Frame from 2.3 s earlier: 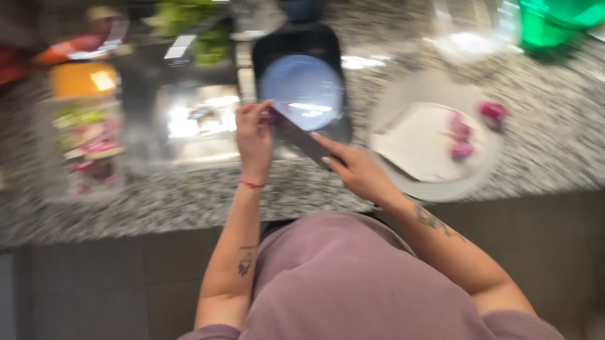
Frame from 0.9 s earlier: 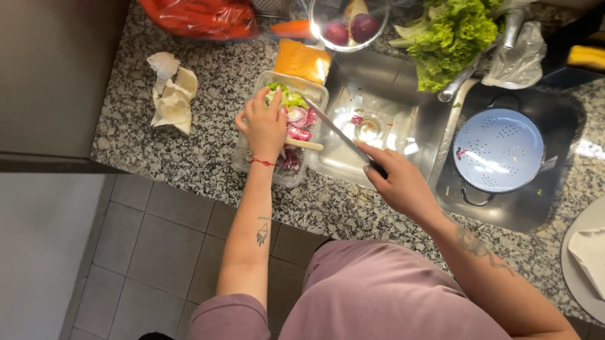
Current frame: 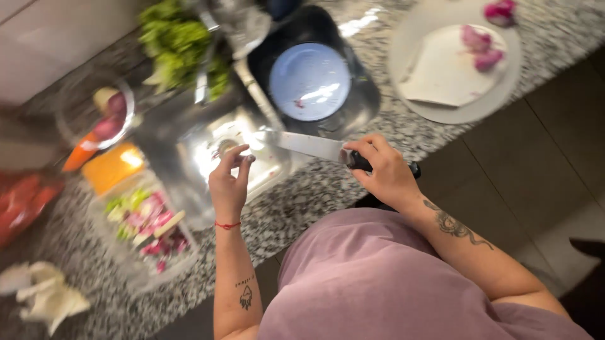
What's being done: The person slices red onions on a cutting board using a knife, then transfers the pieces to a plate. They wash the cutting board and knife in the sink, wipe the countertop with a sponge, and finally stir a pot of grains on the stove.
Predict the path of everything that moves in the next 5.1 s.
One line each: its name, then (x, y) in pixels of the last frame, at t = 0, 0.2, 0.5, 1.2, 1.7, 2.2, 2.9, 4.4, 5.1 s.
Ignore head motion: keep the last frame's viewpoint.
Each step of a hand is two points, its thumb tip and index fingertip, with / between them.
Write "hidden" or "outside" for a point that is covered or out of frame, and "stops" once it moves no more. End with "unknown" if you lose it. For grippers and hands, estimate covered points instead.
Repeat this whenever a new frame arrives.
kitchen knife with black handle: (333, 150) (390, 125) (534, 39) outside (507, 58) (481, 75) (500, 81) (469, 68) (472, 78)
peeled red onion half: (499, 11) (499, 11) (499, 11) (521, 6) (469, 70) (459, 69) (459, 69) (458, 70) (452, 82)
left hand: (249, 158)/(248, 148) (301, 138)/(301, 126) (366, 104)/(368, 93) (515, 1)/outside (461, 64)/(476, 60) (461, 80)/(466, 58) (456, 82)/(472, 58) (461, 83)/(463, 59) (453, 79)/(455, 73)
right hand: (354, 166)/(345, 147) (410, 153)/(411, 127) (540, 80)/(559, 55) outside (520, 88)/(521, 92) (497, 103)/(502, 104) (516, 113)/(520, 113) (484, 86)/(485, 92) (488, 98)/(483, 91)

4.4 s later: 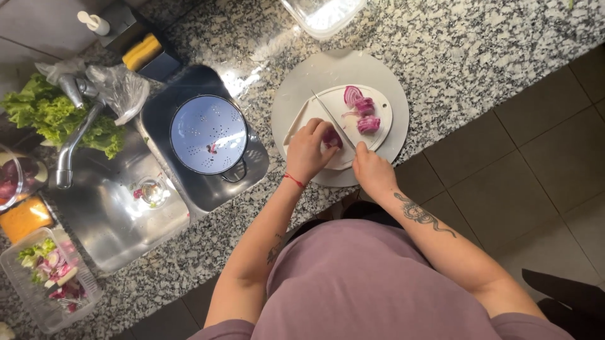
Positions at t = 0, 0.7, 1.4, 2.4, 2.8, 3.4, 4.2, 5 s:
kitchen knife with black handle: (344, 135) (348, 145) (354, 136) (351, 143) (345, 138) (347, 138) (359, 145) (437, 161)
peeled red onion half: (331, 138) (337, 145) (339, 146) (336, 137) (333, 133) (334, 135) (342, 145) (333, 141)
left hand: (336, 150)/(331, 129) (336, 141)/(335, 136) (335, 138)/(340, 136) (340, 143)/(335, 127) (340, 144)/(334, 126) (341, 145)/(335, 127) (347, 149)/(352, 145) (349, 129)/(354, 121)
right hand: (357, 155)/(360, 159) (360, 167)/(361, 157) (365, 153)/(366, 152) (364, 169)/(371, 166) (357, 162)/(362, 158) (360, 162)/(364, 167) (368, 167)/(374, 162) (436, 196)/(442, 195)

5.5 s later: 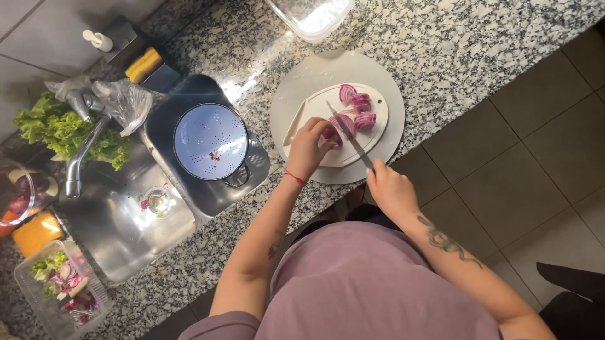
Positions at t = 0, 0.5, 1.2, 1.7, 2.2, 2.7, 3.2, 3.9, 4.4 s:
kitchen knife with black handle: (357, 146) (347, 141) (342, 132) (346, 139) (346, 139) (350, 137) (351, 137) (350, 124) (354, 127)
left hand: (338, 145)/(335, 130) (334, 142)/(332, 126) (334, 143)/(334, 123) (337, 127)/(335, 123) (338, 124)/(339, 125) (336, 119)/(342, 123) (345, 120)/(347, 119) (328, 127)/(332, 126) (335, 139)/(339, 136)
right hand: (371, 174)/(376, 171) (361, 166)/(367, 166) (354, 151)/(357, 157) (354, 155)/(359, 157) (355, 153)/(359, 156) (356, 151)/(361, 151) (358, 148)/(363, 150) (362, 140)/(363, 148) (365, 137)/(364, 142)

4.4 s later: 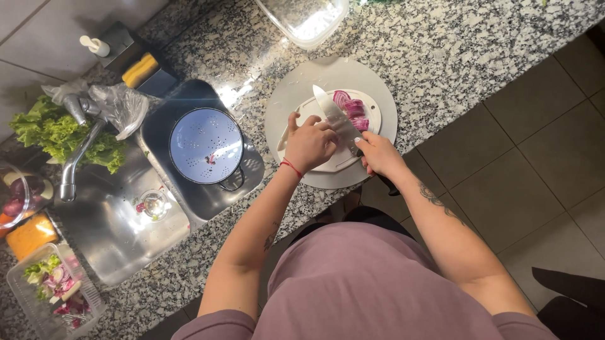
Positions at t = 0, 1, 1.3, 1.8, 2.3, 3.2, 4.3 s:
kitchen knife with black handle: (347, 132) (340, 144) (338, 143) (336, 138) (345, 144) (355, 137) (337, 141)
left hand: (328, 144)/(333, 141) (327, 149)/(328, 130) (328, 150)/(327, 130) (331, 148)/(327, 131) (335, 135)/(339, 128) (342, 124)/(350, 113) (330, 147)/(325, 129)
right hand: (358, 142)/(358, 147) (354, 169)/(360, 171) (351, 164)/(356, 169) (346, 155)/(351, 161) (351, 156)/(356, 158) (362, 147)/(365, 152) (350, 166)/(357, 170)

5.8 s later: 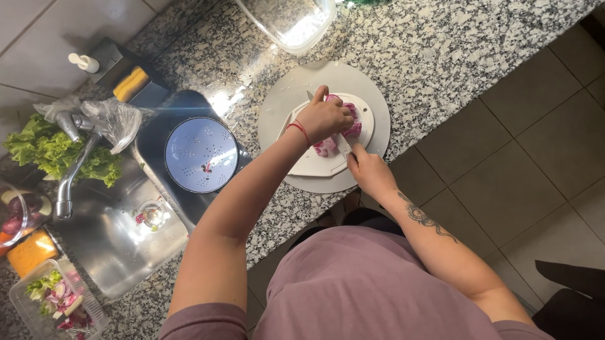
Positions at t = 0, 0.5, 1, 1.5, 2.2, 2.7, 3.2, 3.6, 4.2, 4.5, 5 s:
kitchen knife with black handle: (342, 143) (342, 141) (331, 146) (329, 150) (322, 140) (333, 147) (340, 144) (341, 135) (327, 149) (326, 150) (321, 142)
left hand: (337, 129)/(344, 125) (336, 126)/(343, 124) (323, 151)/(318, 134) (322, 152)/(315, 136) (323, 151)/(316, 135) (327, 140)/(332, 132) (337, 125)/(341, 126) (331, 118)/(339, 108) (320, 154)/(314, 139) stops
right hand: (350, 155)/(354, 160) (349, 150)/(351, 159) (347, 170)/(352, 173) (343, 172)/(348, 172) (333, 160)/(337, 165) (342, 162)/(347, 166) (348, 156)/(351, 162) (351, 152)/(354, 159) (340, 172)/(345, 174) (339, 172)/(346, 172) (330, 162)/(336, 163)

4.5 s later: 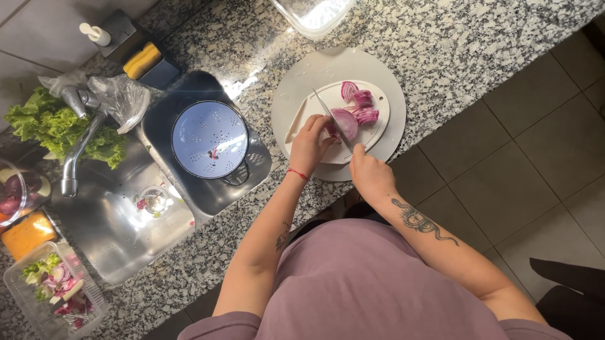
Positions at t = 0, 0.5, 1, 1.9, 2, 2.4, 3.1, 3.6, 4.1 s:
kitchen knife with black handle: (342, 135) (336, 128) (345, 127) (358, 125) (359, 127) (358, 125) (432, 95) (364, 132) (345, 141)
peeled red onion half: (332, 129) (329, 129) (331, 131) (340, 138) (341, 139) (337, 132) stops
left hand: (335, 140)/(332, 122) (333, 139)/(331, 124) (336, 142)/(331, 127) (349, 125)/(351, 126) (348, 122)/(352, 125) (345, 118)/(354, 118) (348, 127)/(352, 108) (328, 128)/(326, 107) (325, 136)/(335, 125)
right hand: (355, 158)/(361, 159) (345, 148)/(350, 150) (357, 150)/(361, 156) (368, 146)/(370, 140) (368, 143)/(369, 141) (368, 141)/(370, 144) (436, 128)/(442, 121) (375, 159)/(382, 159) (357, 159)/(365, 164)

